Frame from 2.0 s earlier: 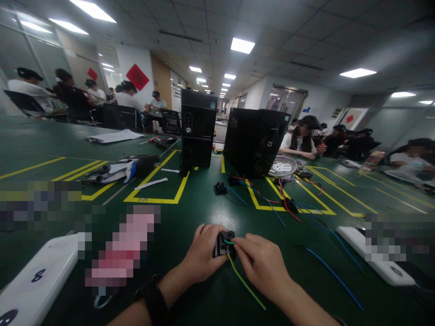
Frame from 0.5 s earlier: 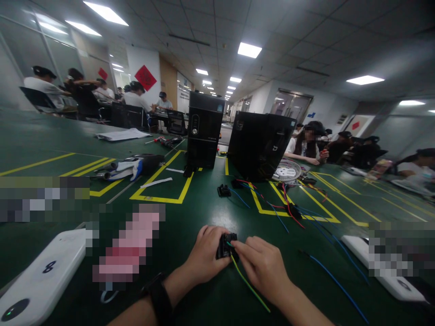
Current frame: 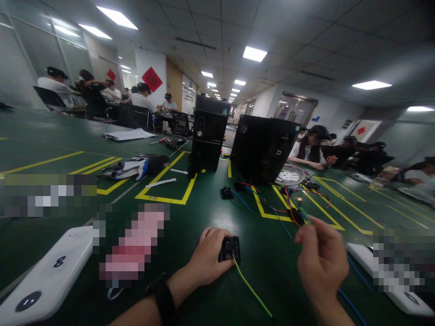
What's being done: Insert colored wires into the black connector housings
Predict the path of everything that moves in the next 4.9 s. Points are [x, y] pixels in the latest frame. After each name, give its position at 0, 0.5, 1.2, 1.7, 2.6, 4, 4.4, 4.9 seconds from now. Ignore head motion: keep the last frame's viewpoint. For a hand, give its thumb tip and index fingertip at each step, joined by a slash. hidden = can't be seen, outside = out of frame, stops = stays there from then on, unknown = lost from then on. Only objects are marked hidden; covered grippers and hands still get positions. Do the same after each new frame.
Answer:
green wire: [304, 217] hidden hidden hidden [244, 195] stops
yellow-green wire: [250, 288] [252, 287] [246, 277] [247, 279] [251, 283] [237, 258] stops

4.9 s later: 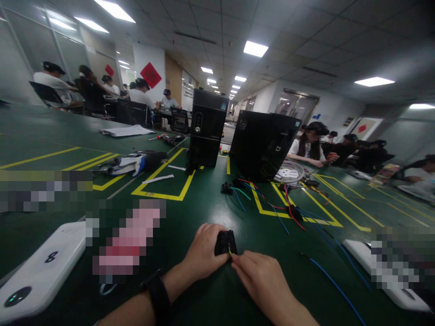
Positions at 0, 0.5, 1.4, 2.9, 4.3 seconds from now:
right hand: [238, 262]/[233, 265] [240, 257]/[239, 263] [236, 265]/[235, 271] [235, 268]/[230, 270] [240, 263]/[237, 273]

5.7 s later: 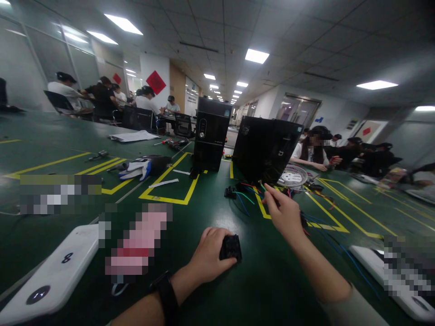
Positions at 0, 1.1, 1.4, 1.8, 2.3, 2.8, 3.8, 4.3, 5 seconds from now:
black connector housing with blue wires: [302, 219] [302, 219] [302, 219] [302, 219] [302, 219] [292, 216] [269, 209] [221, 229] [225, 241]
left hand: [233, 260]/[234, 240] [233, 259]/[234, 239] [233, 260]/[234, 239] [233, 259]/[234, 239] [232, 259]/[234, 239] [233, 258]/[233, 239] [235, 253]/[228, 222] [226, 235]/[221, 215] [230, 251]/[229, 226]
right hand: [266, 194]/[263, 187] [233, 188]/[235, 186] [232, 188]/[234, 185] [231, 187]/[232, 185] [229, 187]/[232, 185] [265, 189]/[265, 185] [280, 218]/[278, 211] [272, 242]/[270, 235] [319, 267]/[313, 262]

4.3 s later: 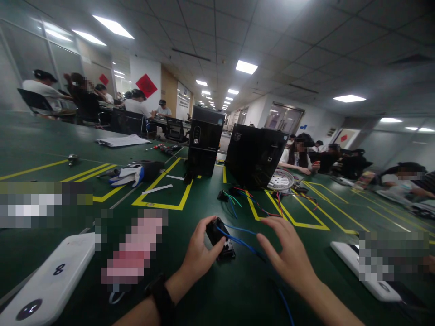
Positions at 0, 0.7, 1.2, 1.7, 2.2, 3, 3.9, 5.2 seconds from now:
black connector housing: [226, 252] [226, 252] [215, 227] [209, 211] [213, 194] [223, 197] stops
black connector housing with blue wires: [216, 232] [221, 243] [226, 255] [226, 263] [228, 262] stops
left hand: [221, 237]/[217, 218] [226, 251]/[225, 228] [230, 265]/[231, 238] [228, 275]/[236, 248] [229, 279]/[237, 253] [231, 277]/[236, 252] [233, 271]/[230, 254] [234, 271]/[231, 253]
right hand: [263, 241]/[261, 235] [305, 262]/[300, 259] [261, 253]/[255, 232] [212, 218]/[207, 203] [215, 197]/[214, 190] [242, 256]/[240, 260] [247, 260]/[240, 262] [249, 260]/[243, 259]

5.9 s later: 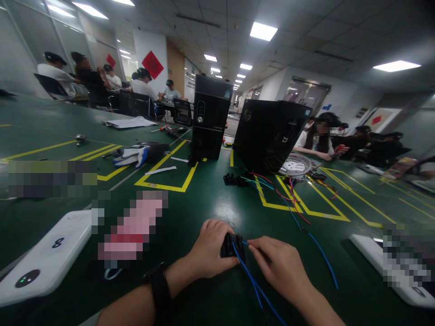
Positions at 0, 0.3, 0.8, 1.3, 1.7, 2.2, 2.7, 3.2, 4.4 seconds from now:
right hand: [254, 248]/[248, 248] [250, 251]/[242, 248] [253, 246]/[247, 245] [252, 250]/[246, 250] [249, 252]/[242, 250] [251, 248]/[245, 246] [255, 246]/[250, 246] [247, 253]/[241, 251] [253, 246]/[247, 247]

